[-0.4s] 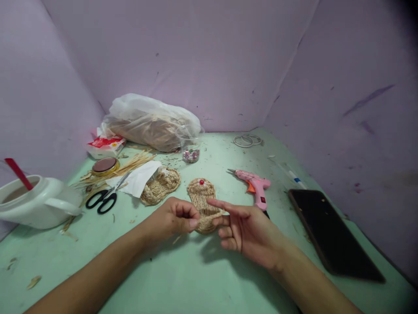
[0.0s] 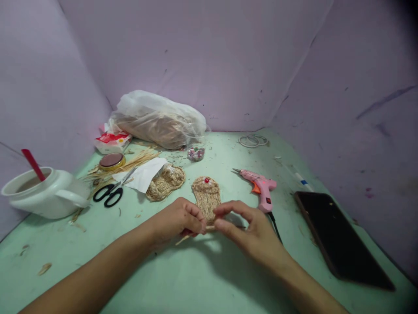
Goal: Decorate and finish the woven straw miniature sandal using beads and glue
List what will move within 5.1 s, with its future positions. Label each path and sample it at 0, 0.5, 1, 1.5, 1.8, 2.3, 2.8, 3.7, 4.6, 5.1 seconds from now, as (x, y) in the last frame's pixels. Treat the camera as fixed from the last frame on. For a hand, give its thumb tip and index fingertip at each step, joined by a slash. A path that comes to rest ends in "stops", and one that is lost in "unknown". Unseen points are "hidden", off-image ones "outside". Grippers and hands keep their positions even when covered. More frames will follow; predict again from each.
short braided straw strip: (201, 230) (208, 215) (206, 220) (211, 242) (212, 233) (209, 201) (209, 206) stops
left hand: (204, 230)/(204, 233) (196, 207)/(192, 213) (201, 220)/(194, 223) (192, 234)/(188, 236) (191, 227)/(187, 233) (192, 204)/(189, 209) (194, 215)/(197, 217) (198, 215)/(199, 220) stops
right hand: (219, 216)/(217, 213) (219, 211)/(221, 221) (216, 217)/(214, 228) (227, 247)/(219, 246) (234, 246)/(228, 249) (225, 207)/(221, 205) (221, 213)/(219, 212) (222, 218)/(219, 215) stops

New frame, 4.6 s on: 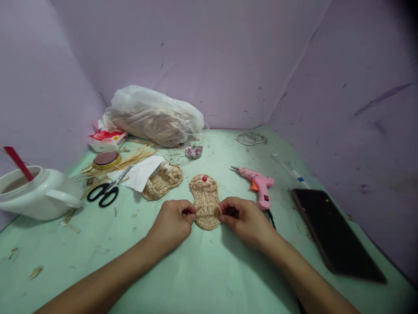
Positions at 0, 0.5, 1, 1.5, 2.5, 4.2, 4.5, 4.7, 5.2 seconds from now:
woven straw sandal with red bead: (206, 201) (206, 201) (206, 201) (206, 201) (206, 201) (210, 186) (217, 184) (217, 184) (214, 192)
short braided straw strip: (208, 207) (208, 206) (208, 208) hidden hidden hidden hidden hidden (184, 196)
left hand: (195, 215)/(198, 219) (196, 213)/(200, 216) (194, 215)/(198, 217) (184, 210)/(193, 212) (189, 205)/(194, 207) (207, 201)/(214, 195) (208, 197)/(201, 221) (212, 200)/(204, 233) (204, 199)/(198, 195)
right hand: (221, 218)/(218, 216) (221, 217)/(218, 215) (222, 217)/(219, 211) (229, 210)/(221, 210) (226, 211)/(218, 206) (227, 250)/(190, 254) unknown

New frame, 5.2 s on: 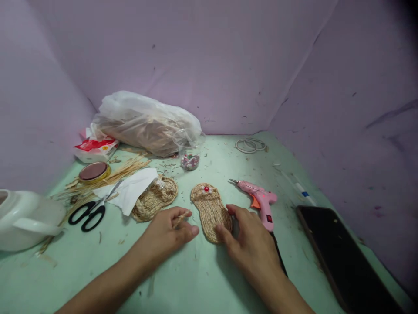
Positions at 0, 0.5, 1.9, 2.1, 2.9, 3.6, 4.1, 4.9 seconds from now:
woven straw sandal with red bead: (212, 213) (217, 205) (194, 254) stops
short braided straw strip: (176, 223) (174, 231) (171, 263) (162, 275) (187, 276) (216, 257) (209, 250) (211, 254)
left hand: (200, 228)/(194, 219) (200, 222)/(195, 209) (174, 282)/(167, 292) (168, 287)/(157, 290) (187, 273)/(180, 281) (212, 251)/(199, 274) (209, 247)/(201, 263) (203, 258)/(197, 275)
right hand: (224, 224)/(226, 209) (231, 220)/(232, 201) (225, 228)/(222, 212) (234, 231)/(228, 212) (229, 248)/(224, 251) (228, 254)/(228, 264) (222, 258)/(217, 255) (219, 257)/(217, 255)

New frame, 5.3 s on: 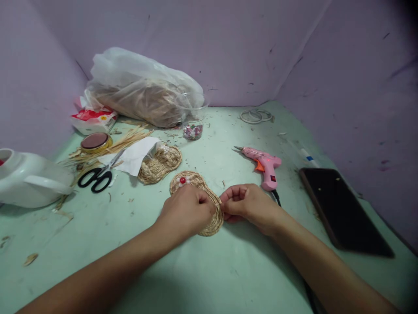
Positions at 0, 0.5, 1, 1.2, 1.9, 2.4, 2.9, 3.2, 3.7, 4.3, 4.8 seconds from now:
woven straw sandal with red bead: (199, 196) (199, 196) (199, 196) (199, 196) (199, 196) (199, 196) (199, 196) (199, 196) (199, 194) (205, 181) (198, 194)
short braided straw strip: (217, 205) (219, 205) (217, 203) (213, 205) (206, 209) (215, 207) (217, 206) (194, 221) (199, 212) (206, 208) (200, 202)
left hand: (210, 207)/(204, 219) (208, 205)/(207, 216) (217, 205)/(210, 216) (214, 201)/(210, 211) (211, 200)/(212, 204) (212, 208)/(211, 211) (215, 210)/(215, 219) (181, 207)/(169, 227) (190, 197)/(184, 203) (195, 219)/(192, 222) (186, 201)/(186, 207)
right hand: (222, 210)/(221, 205) (221, 212)/(222, 204) (220, 207)/(217, 205) (219, 206)/(218, 205) (223, 206)/(219, 213) (230, 209)/(226, 212) (228, 204)/(220, 205) (224, 200)/(218, 205) (214, 197)/(216, 203) (218, 188)/(219, 187) (209, 198)/(213, 199)

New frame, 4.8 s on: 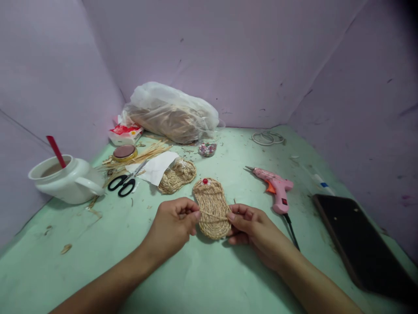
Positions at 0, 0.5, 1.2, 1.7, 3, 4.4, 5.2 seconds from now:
woven straw sandal with red bead: (212, 208) (213, 208) (212, 208) (213, 198) (212, 204) (216, 206) (216, 206)
short braided straw strip: (213, 215) (214, 215) (215, 213) (220, 215) (215, 215) (211, 209) (220, 210)
left hand: (200, 213)/(200, 218) (204, 214)/(200, 219) (203, 210)/(200, 217) (220, 218)/(226, 216) (221, 212)/(217, 222) (203, 214)/(204, 220) (211, 211)/(208, 218)
right hand: (222, 212)/(225, 214) (225, 210)/(223, 220) (227, 219)/(229, 212) (228, 227)/(225, 206) (222, 223)/(226, 197) (222, 209)/(219, 215) (230, 208)/(223, 205)

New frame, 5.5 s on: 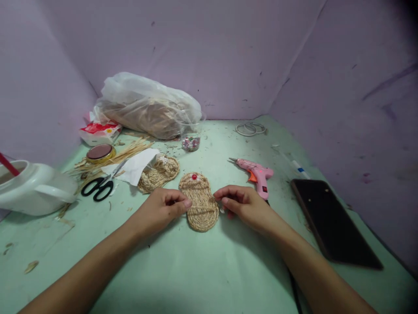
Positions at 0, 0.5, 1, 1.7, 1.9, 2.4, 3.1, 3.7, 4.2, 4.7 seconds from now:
short braided straw strip: (202, 207) (211, 210) (199, 209) (204, 204) (204, 203) (201, 206) (207, 206) (203, 207) stops
left hand: (192, 203)/(188, 215) (207, 208)/(205, 216) (213, 207)/(210, 212) (197, 210)/(197, 215) (194, 211)/(197, 214) (198, 210)/(200, 214) (192, 223)/(188, 230) (190, 219)/(190, 220) (188, 216)/(189, 221) (188, 216)/(187, 220)
right hand: (221, 200)/(214, 198) (218, 212)/(215, 210) (214, 207)/(213, 210) (215, 204)/(207, 200) (215, 203)/(208, 200) (205, 211)/(201, 201) (205, 203)/(206, 206) (199, 206)/(200, 208) (226, 186)/(217, 190) (218, 209)/(215, 210)

